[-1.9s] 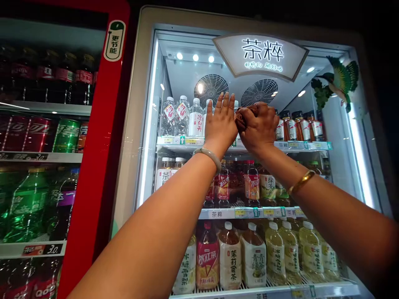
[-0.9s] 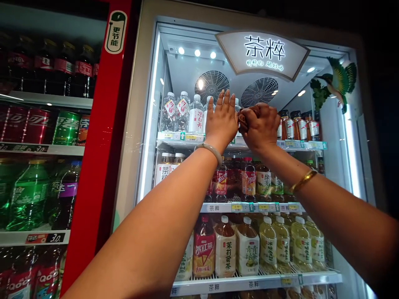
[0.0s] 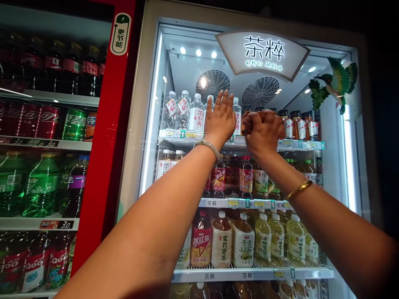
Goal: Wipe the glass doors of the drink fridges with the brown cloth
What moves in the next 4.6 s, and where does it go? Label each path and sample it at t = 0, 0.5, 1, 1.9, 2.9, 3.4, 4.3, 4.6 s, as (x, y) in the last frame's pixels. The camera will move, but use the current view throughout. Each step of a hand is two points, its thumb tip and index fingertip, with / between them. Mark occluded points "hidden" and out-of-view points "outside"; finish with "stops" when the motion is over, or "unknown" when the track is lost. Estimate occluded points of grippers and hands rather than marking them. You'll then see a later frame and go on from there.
brown cloth: (256, 122) (253, 127) (247, 140) (251, 147) (247, 167) (248, 179) (246, 188) (241, 183)
left hand: (232, 113)/(233, 95) (232, 118)/(231, 100) (233, 141)/(231, 122) (234, 145)/(233, 126) (232, 156)/(232, 136) (233, 167)/(232, 147) (229, 195)/(229, 172) (225, 199)/(225, 177)
right hand: (248, 125)/(249, 114) (246, 128)/(247, 120) (242, 141)/(241, 131) (245, 149)/(245, 138) (243, 166)/(243, 156) (243, 182)/(243, 172) (240, 192)/(240, 183) (235, 188)/(233, 179)

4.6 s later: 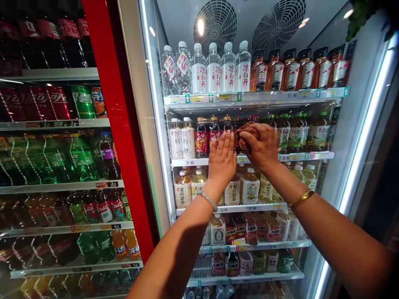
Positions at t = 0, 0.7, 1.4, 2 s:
brown cloth: (248, 139) (247, 164) (238, 176) (243, 158)
left hand: (233, 154)/(233, 134) (230, 168)/(229, 150) (225, 182)/(225, 166) (225, 187)/(223, 171)
right hand: (242, 144)/(240, 136) (242, 166)/(240, 158) (234, 181)/(230, 177) (237, 171)/(237, 164)

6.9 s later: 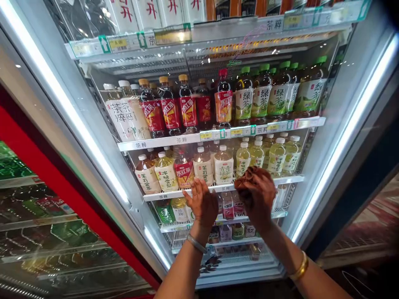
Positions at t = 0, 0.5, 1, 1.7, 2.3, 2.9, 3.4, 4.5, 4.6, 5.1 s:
brown cloth: (249, 184) (272, 177) (302, 168) (318, 172) (342, 139) (359, 101) (343, 100) (296, 103) (287, 85) (252, 95)
left hand: (209, 191)/(202, 177) (234, 186)/(223, 172) (266, 181)/(271, 165) (289, 171)/(298, 152) (313, 148)/(327, 126) (320, 119)/(343, 88) (314, 110)/(338, 74) (265, 100)/(273, 62) (259, 97)/(263, 59) (227, 102)/(228, 64)
right hand: (243, 189)/(244, 183) (264, 182)/(266, 177) (288, 175)/(294, 171) (309, 178)/(312, 174) (331, 147)/(332, 143) (348, 110)/(351, 99) (334, 111)/(334, 100) (282, 114)/(280, 103) (277, 102)/(274, 89) (243, 111)/(239, 98)

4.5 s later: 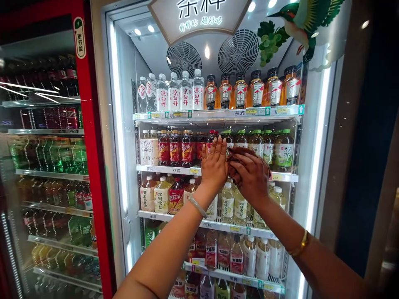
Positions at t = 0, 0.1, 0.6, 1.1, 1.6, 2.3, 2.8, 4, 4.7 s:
brown cloth: (243, 163) (236, 151) (213, 154) (193, 156) (183, 192) (161, 186) (155, 212) (192, 198) (208, 211)
left hand: (225, 157)/(225, 139) (221, 154)/(220, 136) (200, 155)/(198, 137) (182, 160)/(183, 144) (166, 194)/(164, 178) (142, 195)/(138, 180) (139, 210)/(137, 196) (173, 213)/(170, 195) (199, 221)/(196, 202)
right hand: (236, 169)/(232, 161) (232, 160)/(227, 152) (209, 162)/(205, 154) (188, 164)/(186, 157) (180, 200)/(174, 192) (158, 194)/(155, 187) (154, 216)/(150, 210) (185, 208)/(186, 200) (200, 220)/(201, 212)

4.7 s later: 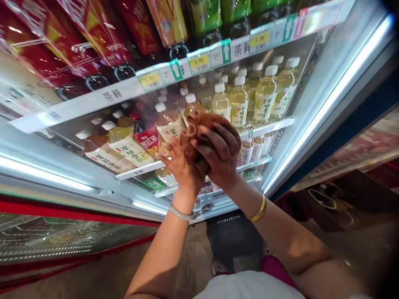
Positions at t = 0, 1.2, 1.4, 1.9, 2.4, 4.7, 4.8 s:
brown cloth: (206, 137) (286, 126) (329, 81) (340, 102) (319, 130) (242, 184) (234, 183)
left hand: (196, 155)/(179, 135) (255, 140)/(257, 117) (269, 129)/(271, 106) (289, 136)/(302, 114) (277, 151)/(286, 135) (232, 185)/(230, 180) (226, 183)/(223, 180)
right hand: (199, 154)/(195, 144) (276, 133)/(280, 127) (310, 99)/(322, 83) (325, 112)/(336, 100) (303, 138)/(315, 128) (234, 184)/(235, 179) (227, 185)/(226, 181)

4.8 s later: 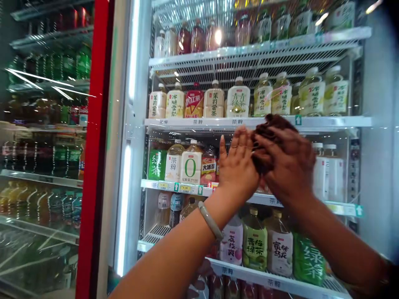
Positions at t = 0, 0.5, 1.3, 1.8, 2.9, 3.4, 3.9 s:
brown cloth: (271, 143) (275, 136) (231, 145) (208, 139) (183, 158) (167, 184) (167, 220)
left hand: (254, 160)/(252, 133) (244, 164)/(241, 140) (211, 159)/(211, 134) (191, 158)/(191, 136) (156, 169)/(159, 149) (145, 181)/(147, 160) (146, 212)/(146, 190)
right hand: (257, 155)/(258, 138) (265, 157)/(257, 138) (223, 163)/(215, 146) (200, 154)/(196, 137) (180, 168)/(168, 155) (167, 193)/(152, 182) (160, 233)/(147, 222)

